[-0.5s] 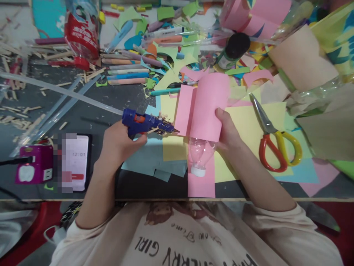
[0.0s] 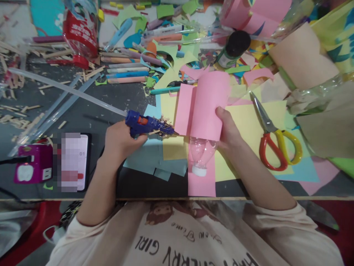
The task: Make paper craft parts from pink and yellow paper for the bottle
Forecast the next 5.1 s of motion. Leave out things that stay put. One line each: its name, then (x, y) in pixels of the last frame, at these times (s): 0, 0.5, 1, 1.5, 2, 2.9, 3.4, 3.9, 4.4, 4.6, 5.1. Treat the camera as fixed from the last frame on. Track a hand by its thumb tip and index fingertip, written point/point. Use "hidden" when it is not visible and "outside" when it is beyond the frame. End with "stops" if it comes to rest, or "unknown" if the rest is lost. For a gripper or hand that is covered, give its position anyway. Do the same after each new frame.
blue hot glue gun: (146, 124) (147, 125) (141, 119) (131, 112) (126, 108) (143, 124) (144, 123) (137, 117) (127, 111) (121, 108) (110, 102)
plastic bottle wrapped in pink paper: (207, 117) (208, 118) (204, 124) (203, 128) (202, 131) (209, 117) (209, 118) (205, 126) (204, 129) stops
left hand: (142, 134)/(138, 130) (141, 133)/(138, 130) (137, 130)/(133, 131) (132, 124)/(129, 125) (129, 121)/(125, 120) (139, 134)/(137, 128) (139, 133)/(135, 128) (134, 129)/(130, 129) (130, 125)/(126, 124) (126, 122)/(121, 119) (125, 117)/(105, 103)
right hand: (215, 104)/(198, 109) (214, 107)/(199, 111) (209, 117)/(195, 117) (205, 126)/(193, 120) (205, 128)/(192, 120) (218, 103)/(199, 106) (217, 104)/(200, 109) (212, 117)/(195, 118) (210, 124)/(196, 120) (209, 128)/(193, 121) (213, 124)/(196, 122)

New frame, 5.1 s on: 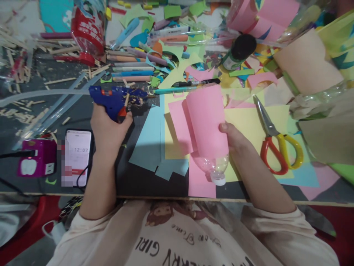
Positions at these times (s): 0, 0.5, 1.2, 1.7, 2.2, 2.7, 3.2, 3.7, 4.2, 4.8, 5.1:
blue hot glue gun: (115, 100) (105, 96) (104, 100) stops
plastic bottle wrapped in pink paper: (208, 132) (210, 127) (199, 122) (201, 121) (202, 119) (204, 119) (201, 121) (203, 121) (200, 122) (192, 133) (191, 137)
left hand: (128, 115)/(110, 100) (105, 104)/(92, 99) (161, 122)/(175, 114) (169, 137)/(181, 119) (174, 141)/(188, 128) (177, 146)/(190, 124) (181, 144)/(190, 122) (178, 145)/(190, 134) (179, 151)/(194, 135) (179, 154)/(192, 135) (168, 139)/(177, 113)
right hand: (217, 125)/(199, 123) (220, 117)/(198, 119) (203, 115)/(189, 117) (208, 113)/(188, 117) (214, 111)/(189, 115) (211, 112)/(190, 113) (206, 116)/(190, 115) (212, 111)/(189, 116) (211, 110)/(185, 119) (201, 116)/(181, 119) (195, 122)/(183, 117)

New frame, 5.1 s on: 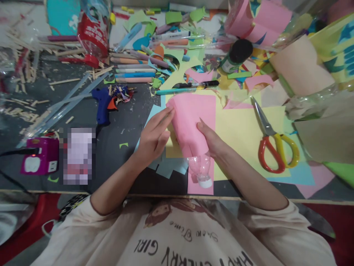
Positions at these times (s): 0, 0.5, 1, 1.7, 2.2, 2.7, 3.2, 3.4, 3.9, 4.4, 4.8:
plastic bottle wrapped in pink paper: (191, 134) (188, 136) (198, 126) (200, 121) (201, 118) (239, 97) (252, 94) stops
pink paper strip: (206, 118) (206, 118) (206, 118) (206, 118) (206, 118) (206, 118) (206, 118) (206, 118) (203, 147) (189, 134) (180, 114)
left hand: (169, 137)/(178, 113) (164, 134)/(174, 111) (187, 166)/(205, 149) (175, 141)/(184, 120) (179, 162)/(195, 148) (168, 129)/(163, 137) (167, 125)/(158, 138) (166, 124)/(156, 139) (171, 126)/(174, 131) (175, 141)/(181, 138) (165, 126)/(166, 117)
right hand: (195, 121)/(183, 116) (190, 126)/(182, 117) (207, 107)/(182, 121) unknown

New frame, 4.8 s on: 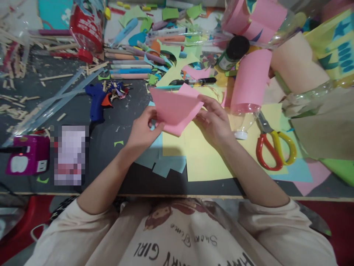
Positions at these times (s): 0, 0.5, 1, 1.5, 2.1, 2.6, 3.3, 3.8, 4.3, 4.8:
pink paper strip: (176, 109) (184, 115) (172, 142) (175, 145) (173, 145) (174, 146) (174, 146) (173, 151) stops
left hand: (162, 124)/(163, 114) (166, 127)/(174, 121) (170, 126)/(171, 118) (169, 127)/(174, 121) (166, 126)/(174, 121) (169, 126)/(176, 119) (168, 125)/(175, 122) (169, 128)/(178, 127) stops
right hand: (199, 111)/(198, 100) (198, 110)/(201, 101) (182, 129)/(183, 109) (181, 126)/(182, 124) (183, 125)/(183, 122) (183, 124)/(185, 128) (183, 124)/(186, 127) (184, 130)/(183, 137) (181, 128)/(184, 139) (181, 128)/(184, 139)

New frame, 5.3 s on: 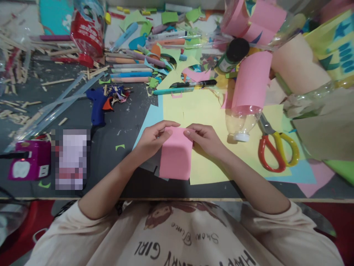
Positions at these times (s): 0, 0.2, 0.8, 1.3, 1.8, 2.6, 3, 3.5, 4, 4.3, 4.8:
pink paper strip: (176, 153) (176, 153) (174, 153) (177, 154) (175, 146) (194, 118) (202, 111) (198, 114) stops
left hand: (171, 131)/(179, 127) (171, 131)/(180, 127) (170, 130)/(178, 128) (170, 131)/(179, 129) (166, 126)/(172, 118) (168, 126)/(153, 103) (171, 128)/(174, 125) (169, 126)/(172, 127) (168, 127)/(171, 124) (169, 129)/(171, 123) (171, 133)/(167, 114)
right hand: (183, 132)/(185, 141) (183, 132)/(185, 140) (183, 132)/(176, 131) (183, 131)/(179, 132) (174, 145)/(175, 146) (197, 120)/(198, 124) (206, 113)/(205, 119) (200, 117)/(200, 123) (201, 116)/(201, 121) stops

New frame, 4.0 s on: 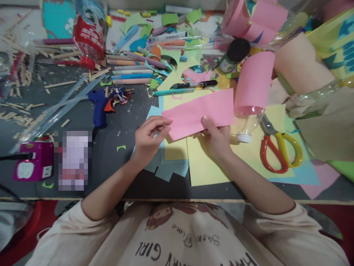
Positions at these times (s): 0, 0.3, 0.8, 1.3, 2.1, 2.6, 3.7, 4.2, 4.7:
pink paper strip: (199, 115) (199, 114) (200, 113) (200, 113) (201, 116) (193, 130) (184, 131) stops
black pen: (196, 84) (196, 84) (196, 84) (196, 84) (196, 84) (196, 84) (220, 86) (215, 119) (214, 118)
left hand: (169, 128)/(171, 125) (170, 130)/(172, 124) (172, 134)/(168, 114) (175, 135)/(167, 109) (177, 138)/(182, 141) (181, 147)/(188, 146) (185, 153)/(195, 143) (191, 159)/(197, 145) (187, 155)/(197, 147)
right hand: (201, 117)/(202, 122) (202, 116)/(201, 123) (203, 115)/(202, 123) (203, 115)/(203, 125) (207, 113)/(208, 119) (195, 117)/(205, 125) (217, 90)/(218, 73) (199, 125)/(206, 112) (205, 122)/(205, 111)

